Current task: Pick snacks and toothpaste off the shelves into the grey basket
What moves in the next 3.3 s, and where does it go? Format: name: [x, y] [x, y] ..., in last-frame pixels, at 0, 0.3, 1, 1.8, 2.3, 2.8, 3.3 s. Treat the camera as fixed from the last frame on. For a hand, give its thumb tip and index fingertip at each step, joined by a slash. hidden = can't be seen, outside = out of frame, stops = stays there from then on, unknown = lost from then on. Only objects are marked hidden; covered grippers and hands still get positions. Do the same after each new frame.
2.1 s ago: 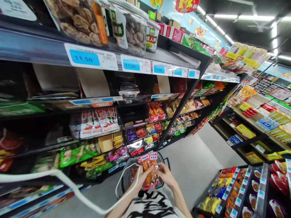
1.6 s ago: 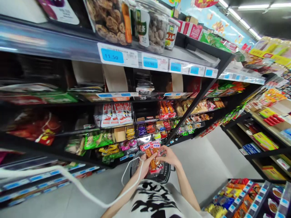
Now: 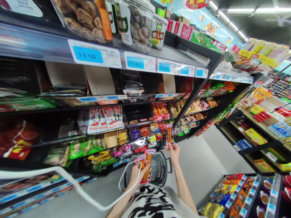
bunch of orange snack packets: hidden hidden [145, 169] [145, 162] [146, 161] [149, 165] [151, 174]
orange snack packet with red ends: [169, 135] [169, 120] hidden hidden hidden hidden hidden
orange snack packet with red ends: hidden hidden hidden [154, 156] [162, 150] [176, 150] [177, 152]
right hand: [169, 142]/[168, 143] [171, 127]/[171, 126] [166, 137]/[166, 136] [156, 164]/[155, 166] [163, 158]/[161, 159] [174, 158]/[173, 156] [176, 159]/[174, 157]

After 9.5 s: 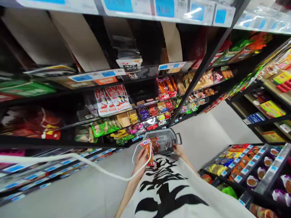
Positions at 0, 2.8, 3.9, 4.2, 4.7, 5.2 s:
bunch of orange snack packets: [148, 153] hidden hidden hidden hidden [169, 156]

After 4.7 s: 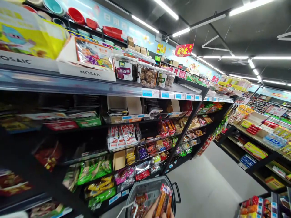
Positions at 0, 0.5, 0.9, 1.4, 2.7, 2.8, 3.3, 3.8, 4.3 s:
bunch of orange snack packets: hidden [173, 200] [172, 204] [168, 199] [169, 200] [169, 199] [168, 200] [164, 199] [161, 195]

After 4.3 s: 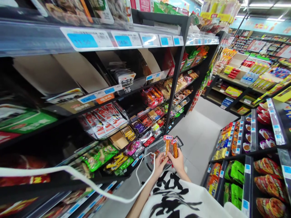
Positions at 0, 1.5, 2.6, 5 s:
bunch of orange snack packets: [168, 148] [165, 149] [165, 152] [158, 152]
orange snack packet with red ends: [176, 150] [176, 152] [173, 153] [172, 142]
left hand: [169, 157]/[168, 154] [167, 157]/[165, 153] [165, 157]/[168, 153] [160, 153]/[161, 153]
right hand: [170, 152]/[172, 150] [181, 148]/[176, 153] [175, 151]/[178, 151] [173, 142]/[174, 139]

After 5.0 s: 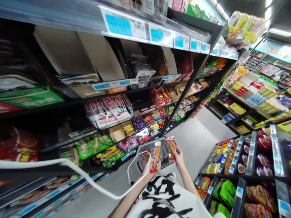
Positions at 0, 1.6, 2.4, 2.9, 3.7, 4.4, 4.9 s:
bunch of orange snack packets: [156, 156] hidden [168, 158] [165, 156] [170, 163] stops
right hand: [173, 149]/[173, 146] [165, 151]/[161, 153] [166, 168]/[164, 168] [165, 164]/[163, 163] [173, 158]/[172, 158] [174, 160]/[172, 159] [174, 163]/[171, 158]

